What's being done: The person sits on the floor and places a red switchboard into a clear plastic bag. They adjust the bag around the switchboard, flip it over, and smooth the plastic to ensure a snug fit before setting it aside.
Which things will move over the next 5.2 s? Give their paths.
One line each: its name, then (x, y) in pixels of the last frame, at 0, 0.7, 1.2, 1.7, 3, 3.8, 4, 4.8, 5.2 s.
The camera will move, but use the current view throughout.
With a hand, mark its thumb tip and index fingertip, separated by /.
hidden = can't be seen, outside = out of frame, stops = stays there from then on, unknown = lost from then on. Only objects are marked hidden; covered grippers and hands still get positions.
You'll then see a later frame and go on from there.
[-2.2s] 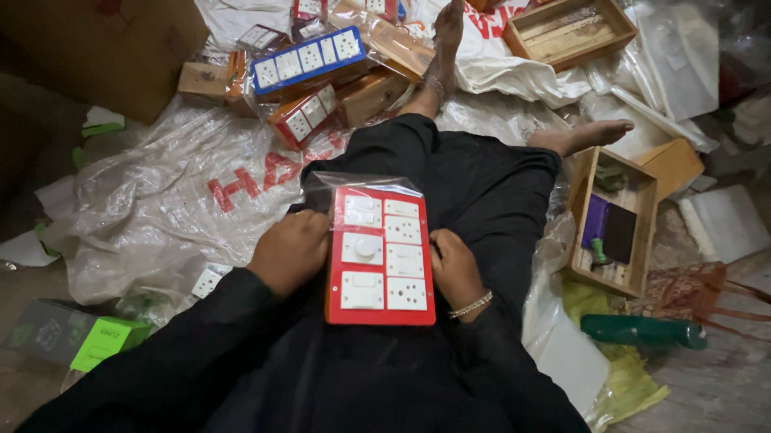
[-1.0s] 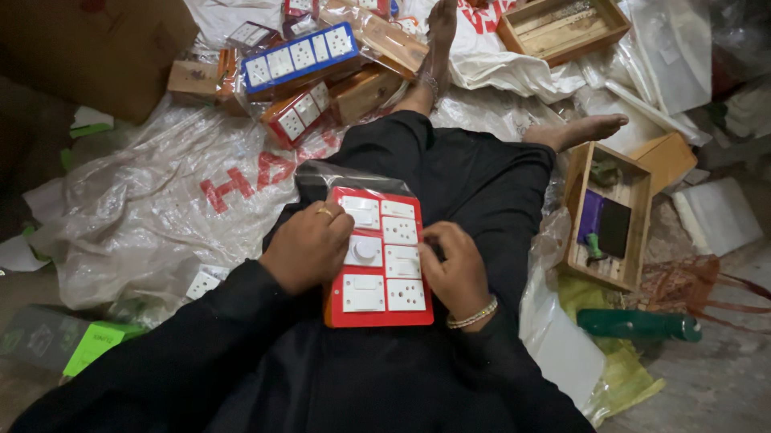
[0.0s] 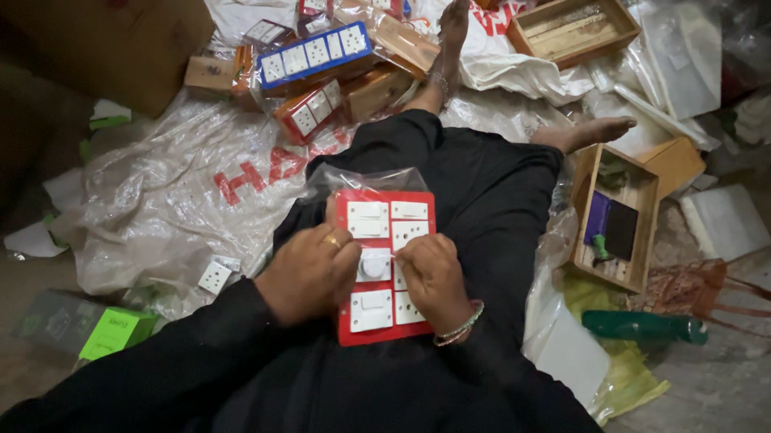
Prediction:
red switchboard with wooden back: (385, 266) (383, 262) (382, 269) (385, 253) (387, 248) (391, 248) (393, 246) (381, 264) (382, 265)
clear plastic bag: (373, 210) (376, 203) (372, 212) (369, 200) (374, 197) (374, 194) (377, 190) (368, 213) (371, 214)
left hand: (353, 268)/(352, 258) (349, 272)/(359, 258) (358, 271)/(352, 261) (338, 240)/(341, 224) (336, 225)/(342, 222) (342, 216)/(351, 216) (341, 214)/(353, 215) (320, 249)/(322, 254) (320, 261)/(319, 265)
right hand: (400, 260)/(399, 263) (397, 264)/(393, 264) (395, 264)/(391, 265) (441, 245)/(440, 226) (424, 251)/(424, 243) (420, 258)/(415, 245) (431, 252)/(417, 247) (412, 276)/(412, 263) (415, 282)/(415, 270)

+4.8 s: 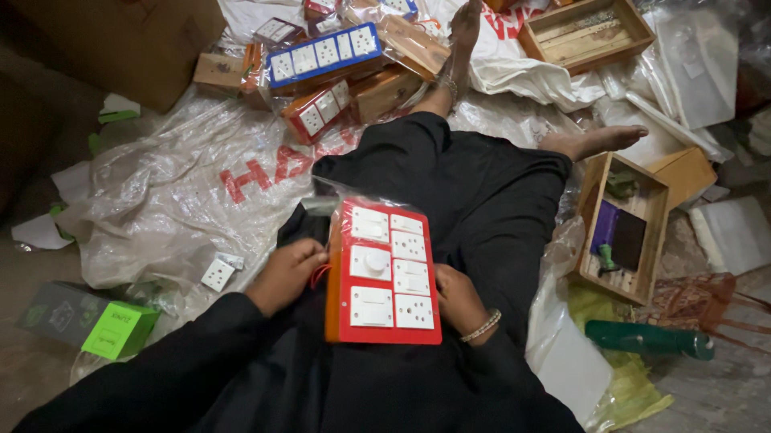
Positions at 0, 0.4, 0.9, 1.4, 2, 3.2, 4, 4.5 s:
red switchboard with wooden back: (385, 272) (386, 273) (379, 258) (380, 265) (383, 262) (375, 274) (362, 268) (365, 275)
left hand: (324, 255)/(326, 261) (324, 268)/(323, 271) (352, 228)/(350, 219) (346, 250)/(344, 244) (355, 249)/(353, 244) (341, 292)/(345, 279) (317, 263)/(320, 255) (326, 274)/(326, 265)
right hand: (416, 284)/(417, 272) (419, 291)/(419, 279) (433, 265)/(433, 262) (433, 263)/(432, 260) (415, 259)/(420, 249) (396, 280)/(396, 277) (412, 268)/(417, 265) (416, 290)/(422, 287)

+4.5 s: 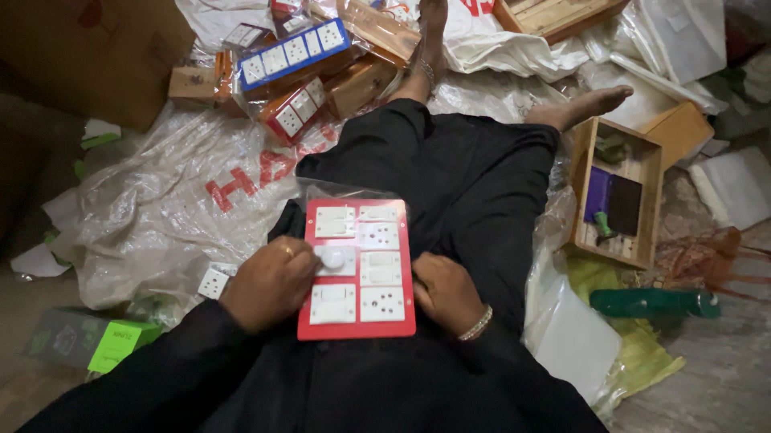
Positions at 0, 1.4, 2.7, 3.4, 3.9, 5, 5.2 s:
red switchboard with wooden back: (357, 268) (369, 248) (364, 232) (364, 233) (364, 240) (361, 247) (361, 247)
clear plastic bag: (354, 220) (344, 188) (362, 189) (358, 189) (357, 190) (354, 200) (352, 196)
left hand: (315, 272)/(314, 262) (354, 219)/(354, 198) (310, 221)/(309, 214) (309, 223)/(307, 217) (309, 236)/(307, 230) (346, 248)/(332, 217) (376, 245)/(366, 227)
right hand: (411, 278)/(417, 275) (362, 270)/(377, 224) (427, 216)/(419, 210) (415, 221)/(416, 212) (422, 229)/(423, 227) (421, 245)/(414, 235) (415, 243)/(405, 237)

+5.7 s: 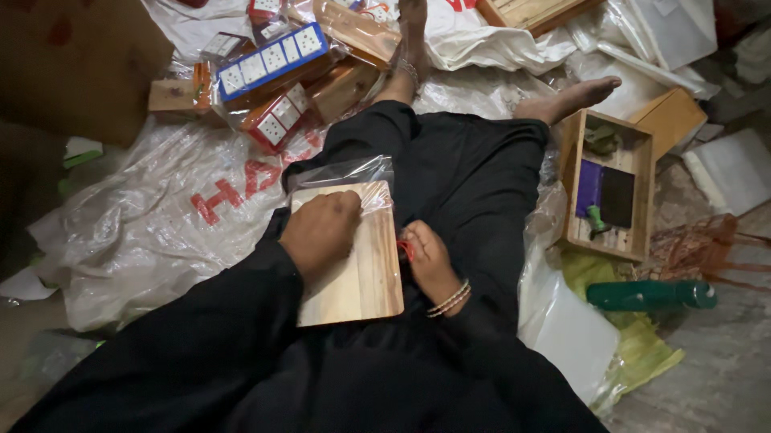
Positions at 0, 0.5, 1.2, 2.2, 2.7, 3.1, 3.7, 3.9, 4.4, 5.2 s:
red switchboard with wooden back: (347, 253) (349, 262) (355, 283) (365, 259) (367, 253) (375, 253) (371, 280) (372, 281) (363, 281) (345, 255)
clear plastic bag: (345, 192) (344, 198) (357, 233) (357, 225) (358, 215) (367, 215) (365, 246) (365, 250) (359, 262) (342, 230)
left hand: (358, 221)/(349, 216) (377, 234)/(369, 226) (368, 296)/(375, 285) (363, 270)/(363, 256) (316, 264)/(321, 237) (323, 260)/(325, 249) (311, 330)/(316, 313) (311, 340)/(315, 322) (303, 361)/(309, 343) (300, 304)/(289, 261)
right hand: (409, 235)/(406, 239) (396, 244)/(394, 243) (404, 298)/(401, 289) (418, 293)/(409, 279) (418, 274)/(420, 245) (419, 265)/(423, 262) (423, 309)/(422, 304) (421, 316)/(422, 316) (414, 335)/(413, 332) (406, 263)/(393, 258)

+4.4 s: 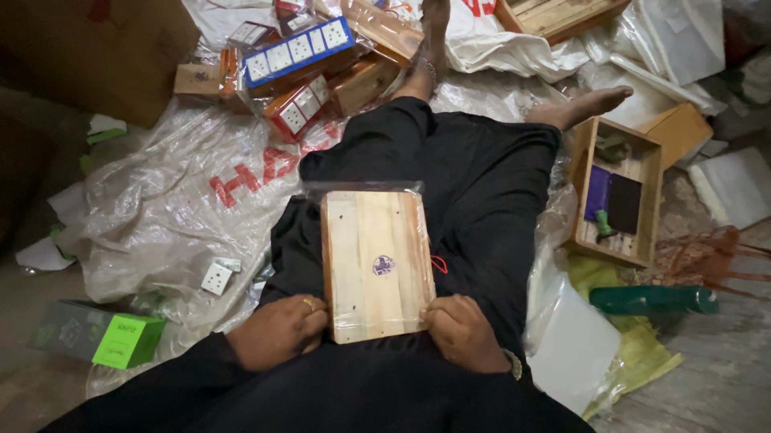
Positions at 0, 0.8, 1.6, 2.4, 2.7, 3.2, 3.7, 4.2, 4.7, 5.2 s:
red switchboard with wooden back: (377, 265) (360, 239) (330, 218) (395, 221) (408, 224) (400, 226) (358, 228) (366, 233) (379, 236) (379, 237)
clear plastic bag: (373, 247) (358, 215) (332, 199) (383, 181) (391, 192) (389, 183) (351, 202) (360, 206) (376, 212) (374, 212)
left hand: (316, 340)/(322, 323) (318, 283)/(308, 241) (342, 235)/(336, 234) (366, 256)/(366, 256) (365, 256)/(366, 256) (417, 312)/(416, 251) (360, 308)/(339, 250) (343, 303)/(324, 243) (353, 301)/(329, 243) (326, 267)/(331, 254)
right hand: (426, 319)/(425, 315) (417, 251)/(403, 247) (386, 237)/(378, 243) (426, 205)/(426, 209) (444, 215)/(434, 209) (438, 218)/(437, 207) (397, 222)/(396, 213) (380, 231)/(376, 208) (373, 259)/(371, 253) (397, 275)/(401, 251)

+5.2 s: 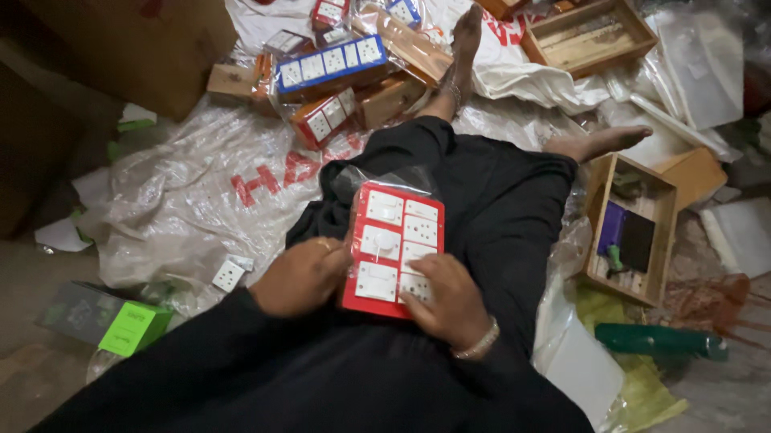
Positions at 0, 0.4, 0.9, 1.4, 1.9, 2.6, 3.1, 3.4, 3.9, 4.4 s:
red switchboard with wooden back: (394, 251) (393, 250) (390, 260) (391, 267) (390, 254) (390, 258) (391, 279) (395, 284) (407, 267) (407, 260)
clear plastic bag: (392, 226) (391, 227) (389, 242) (389, 259) (388, 256) (390, 250) (391, 265) (395, 273) (406, 259) (407, 252)
left hand: (340, 274)/(346, 262) (344, 275)/(343, 263) (333, 301)/(336, 294) (312, 344)/(320, 332) (334, 326)/(324, 313) (371, 213)/(382, 227) (372, 254)/(359, 252) (372, 275)/(354, 258) (383, 267)/(369, 233) (370, 179)/(387, 184)
right hand: (407, 290)/(414, 267) (441, 302)/(442, 272) (450, 317)/(443, 308) (448, 354)/(437, 341) (452, 295)/(438, 293) (427, 233)/(409, 224) (421, 272)/(414, 253) (426, 293)/(416, 270) (490, 211)/(460, 203) (502, 206)/(464, 203)

